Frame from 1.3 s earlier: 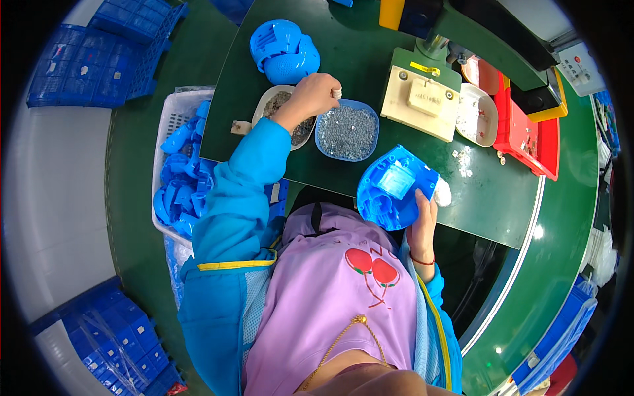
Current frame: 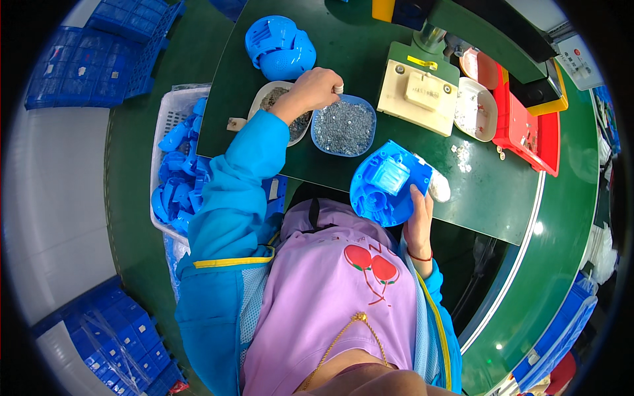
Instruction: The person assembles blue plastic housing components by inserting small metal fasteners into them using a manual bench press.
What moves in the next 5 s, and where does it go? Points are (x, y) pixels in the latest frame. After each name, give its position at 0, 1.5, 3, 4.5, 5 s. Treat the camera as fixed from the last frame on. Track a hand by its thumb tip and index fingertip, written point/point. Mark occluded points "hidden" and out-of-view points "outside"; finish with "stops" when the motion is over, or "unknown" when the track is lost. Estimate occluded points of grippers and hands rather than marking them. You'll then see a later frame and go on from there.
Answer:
blue plastic housing shell: (389, 184) (368, 178) (407, 144) (432, 93) (432, 93)
left hand: (336, 98)/(337, 93) (368, 152)/(368, 147) (387, 108)/(390, 114) (392, 8)/outside (370, 33)/(367, 23)
right hand: (415, 186)/(409, 169) (392, 174)/(393, 172) (454, 141)/(440, 146) (529, 103)/(555, 104) (515, 118)/(516, 106)

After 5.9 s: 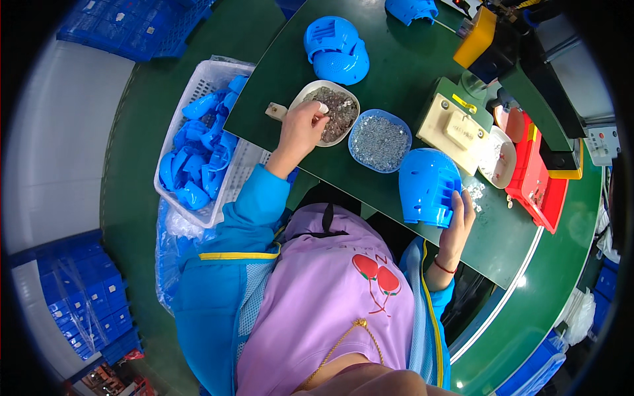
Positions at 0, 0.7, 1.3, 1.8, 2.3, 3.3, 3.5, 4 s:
blue plastic housing shell: (429, 187) (422, 189) (460, 191) (474, 192) (477, 197) (469, 187) (464, 185) (455, 185)
left hand: (331, 123)/(326, 110) (343, 130)/(346, 122) (415, 186)/(420, 173) (425, 187)/(424, 162) (430, 192)/(430, 145) (437, 207)/(426, 145) (436, 210)/(426, 149) (432, 200)/(417, 144)
right hand: (456, 192)/(450, 182) (446, 195)/(451, 180) (456, 203)/(488, 196) (447, 203)/(492, 205) (445, 208)/(486, 205) (460, 203)/(469, 201) (461, 203)/(469, 201) (442, 210)/(462, 196)

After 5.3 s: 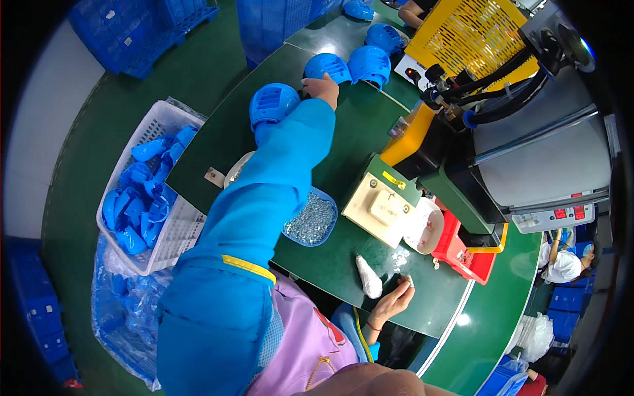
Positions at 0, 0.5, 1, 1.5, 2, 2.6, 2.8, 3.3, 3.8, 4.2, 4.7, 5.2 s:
blue plastic housing shell: (274, 105) (276, 108) (273, 150) (324, 299) (332, 278) stops
left hand: (322, 73)/(302, 83) (276, 131)/(292, 85) (227, 163)/(261, 117) (339, 253)/(348, 281) (312, 186)/(314, 179) (314, 189)/(314, 181) (315, 189)/(315, 181) (319, 191)/(319, 183) (323, 194)/(326, 186) (325, 197)/(329, 190) (322, 195)/(325, 189) (320, 194)/(322, 188)
right hand: (408, 283)/(407, 276) (407, 277)/(407, 271) (391, 286)/(388, 269) (336, 290)/(337, 265) (360, 280)/(359, 267) stops

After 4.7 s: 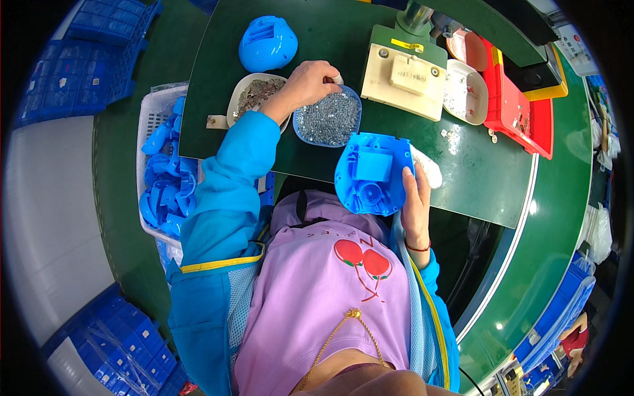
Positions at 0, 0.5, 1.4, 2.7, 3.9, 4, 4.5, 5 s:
blue plastic housing shell: (373, 173) (374, 174) (368, 174) (364, 164) stops
left hand: (338, 91)/(338, 84) (335, 92)/(335, 85) (319, 90)/(318, 80) (362, 138)/(363, 133) (374, 142)/(375, 126) stops
right hand: (407, 170)/(402, 156) (409, 168)/(402, 153) (402, 167)/(394, 158) (389, 167)/(393, 152) (396, 173)/(404, 156) stops

